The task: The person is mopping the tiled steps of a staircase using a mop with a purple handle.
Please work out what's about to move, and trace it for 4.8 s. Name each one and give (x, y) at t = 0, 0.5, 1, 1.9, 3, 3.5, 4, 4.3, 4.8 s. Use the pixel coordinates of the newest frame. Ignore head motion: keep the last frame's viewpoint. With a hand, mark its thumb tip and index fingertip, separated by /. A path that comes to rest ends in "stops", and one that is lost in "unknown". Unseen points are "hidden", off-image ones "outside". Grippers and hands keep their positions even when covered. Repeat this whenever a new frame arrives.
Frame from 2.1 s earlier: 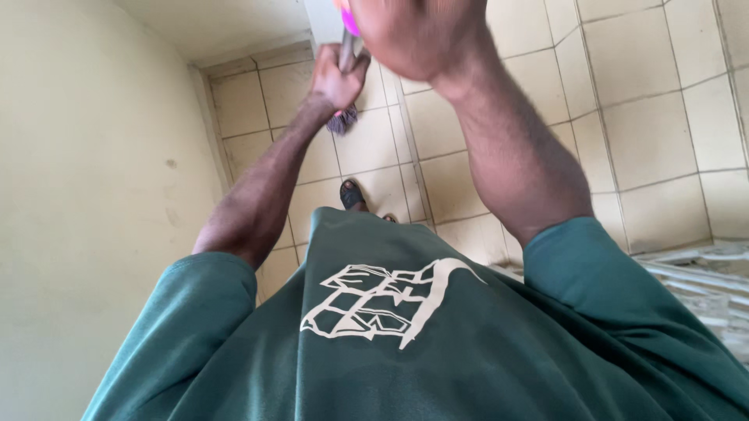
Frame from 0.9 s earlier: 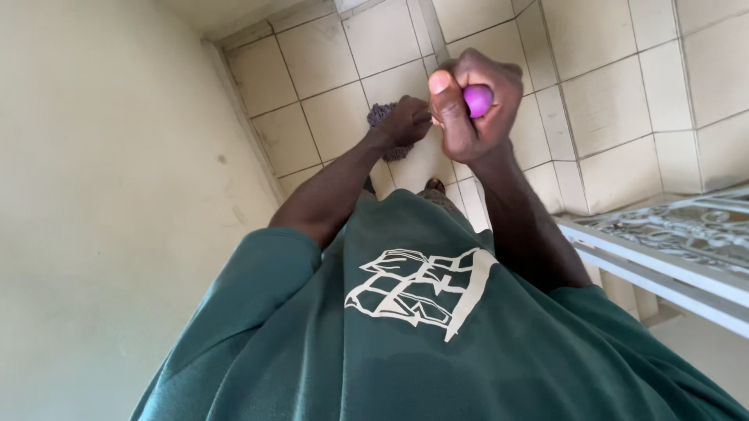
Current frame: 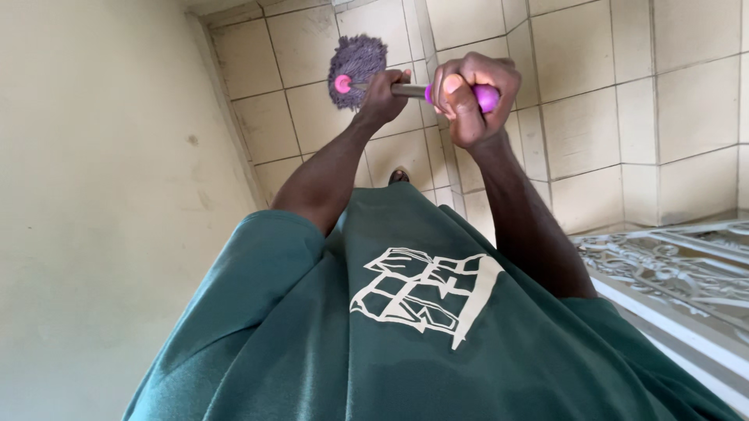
string mop with purple handle: (405, 90) (406, 117) (322, 41) outside outside (310, 15) (423, 5) (438, 22) (471, 21)
left hand: (410, 71)/(401, 90) (412, 99)/(400, 118) (344, 36)/(333, 52) (246, 3)/(242, 21) (296, 17)/(285, 40) (342, 37)/(330, 53) (428, 22)/(435, 15) (431, 42)/(439, 41) (456, 55)/(455, 49)
right hand: (452, 79)/(467, 104) (453, 125)/(478, 145) (312, 65)/(345, 74) outside outside outside outside outside/(460, 9) outside

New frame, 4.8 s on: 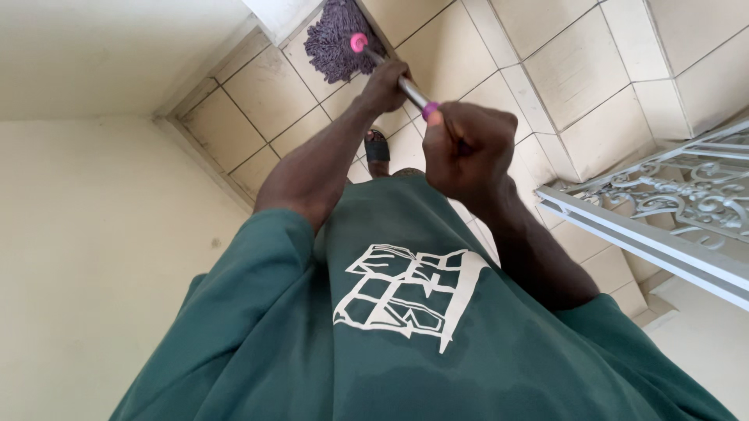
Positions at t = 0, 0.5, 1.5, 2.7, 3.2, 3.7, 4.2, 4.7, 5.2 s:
string mop with purple handle: (411, 91) (398, 87) (315, 139) (380, 164) (445, 194) (399, 146) (348, 205) (278, 220) (247, 259)
left hand: (411, 85)/(408, 81) (396, 91)/(402, 86) (347, 131)/(341, 123) (385, 144)/(389, 133) (457, 154)/(463, 146) (392, 128)/(389, 119) (365, 182)/(352, 182) (296, 182)/(288, 173) (283, 217)/(278, 213)
right hand: (437, 113)/(448, 142) (415, 91)/(447, 124) (307, 105)/(321, 138) (347, 257)/(377, 268) (480, 239)/(504, 253) (447, 203)/(454, 224) (318, 241)/(358, 252) (196, 292)/(237, 284) (151, 350)/(203, 336)

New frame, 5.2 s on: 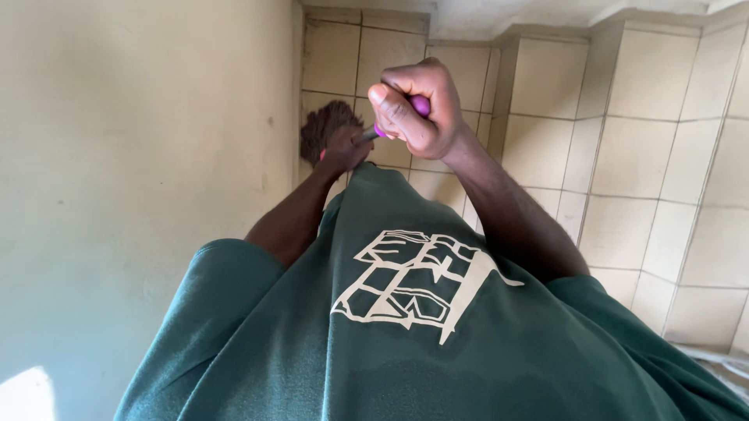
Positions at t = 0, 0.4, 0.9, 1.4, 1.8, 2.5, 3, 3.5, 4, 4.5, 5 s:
string mop with purple handle: (366, 136) (341, 109) (342, 51) (397, 107) (501, 162) (533, 215) (488, 231) (541, 315) (578, 361) (560, 274) (565, 314)
left hand: (369, 145)/(365, 140) (352, 109)/(352, 106) (357, 63)/(351, 55) (421, 118)/(415, 107) (505, 181)/(506, 174) (518, 234)/(511, 231) (474, 209)/(462, 208) (513, 283)/(512, 281) (537, 326)/(532, 324) (531, 241)/(532, 237) (528, 281)/(523, 275)
right hand: (380, 90)/(409, 124) (337, 115)/(374, 126) (344, 29)/(367, 63) (419, 75)/(456, 104) (581, 147)/(600, 182) (615, 263)/(620, 291) (576, 281)/(564, 307) (639, 392)/(624, 418) outside (637, 344)/(620, 359) (661, 389)/(648, 414)

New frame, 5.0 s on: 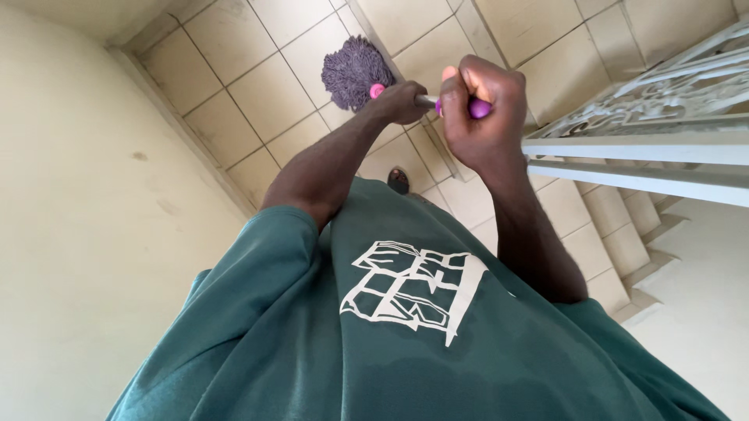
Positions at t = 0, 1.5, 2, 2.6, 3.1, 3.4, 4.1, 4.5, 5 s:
string mop with purple handle: (426, 101) (283, 200) (226, 224) (212, 268) (159, 201) (160, 192) (167, 233) (225, 254) (349, 220)
left hand: (425, 108)/(420, 107) (302, 162)/(305, 172) (253, 181)/(258, 192) (247, 226)/(249, 231) (189, 159)/(200, 168) (198, 156)/(197, 159) (212, 201)/(213, 198) (256, 209)/(262, 213) (364, 176)/(363, 181)
right hand: (449, 70)/(464, 109) (235, 231)/(275, 243) (158, 270)/(203, 272) (117, 328)/(152, 316) (70, 241)/(106, 231) (103, 238)/(134, 230) (53, 258)/(85, 263) (126, 310)/(170, 305) (321, 269)/(359, 281)

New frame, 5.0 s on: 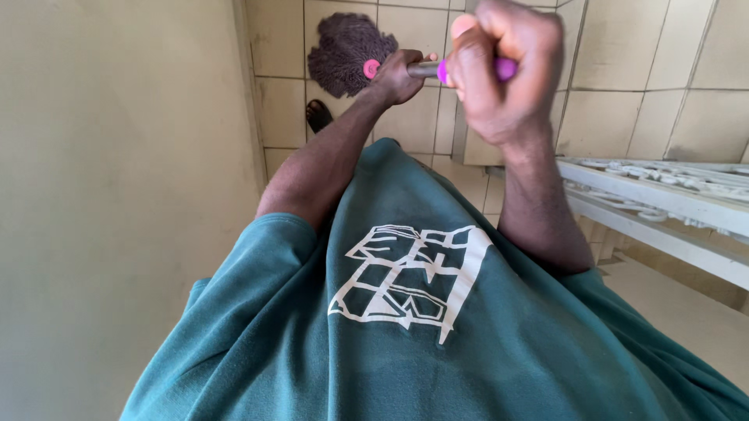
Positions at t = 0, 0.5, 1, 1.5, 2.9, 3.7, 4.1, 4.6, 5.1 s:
string mop with purple handle: (421, 70) (385, 113) (296, 118) (364, 44) outside outside outside outside outside
left hand: (429, 65)/(421, 73) (388, 97)/(377, 100) (314, 76)/(317, 92) (382, 38)/(378, 46) outside outside outside outside outside
right hand: (467, 17)/(483, 72) (440, 103)/(457, 137) (268, 161)/(309, 175) (343, 51)/(379, 77) outside outside outside outside outside

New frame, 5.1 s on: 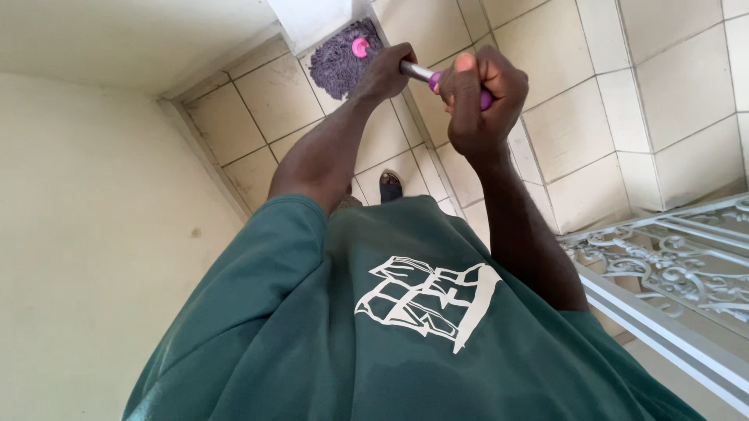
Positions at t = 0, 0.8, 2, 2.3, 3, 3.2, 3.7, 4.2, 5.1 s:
string mop with purple handle: (415, 71) (322, 107) (277, 119) (248, 115) (164, 153) (199, 122) (223, 109) (177, 159) (233, 132)
left hand: (404, 71)/(410, 66) (359, 103)/(358, 105) (301, 111)/(297, 101) (286, 109)/(292, 101) (204, 126)/(208, 122) (242, 106)/(246, 99) (270, 100)/(273, 100) (211, 138)/(214, 134) (263, 113)/(266, 108)
right hand: (467, 62)/(465, 98) (263, 85)/(305, 117) (221, 124)/(268, 137) (156, 117)/(205, 140) (62, 181)/(113, 194) (82, 124)/(136, 150) (114, 117)/(166, 140) (96, 190)/(144, 193) (166, 157)/(210, 176)

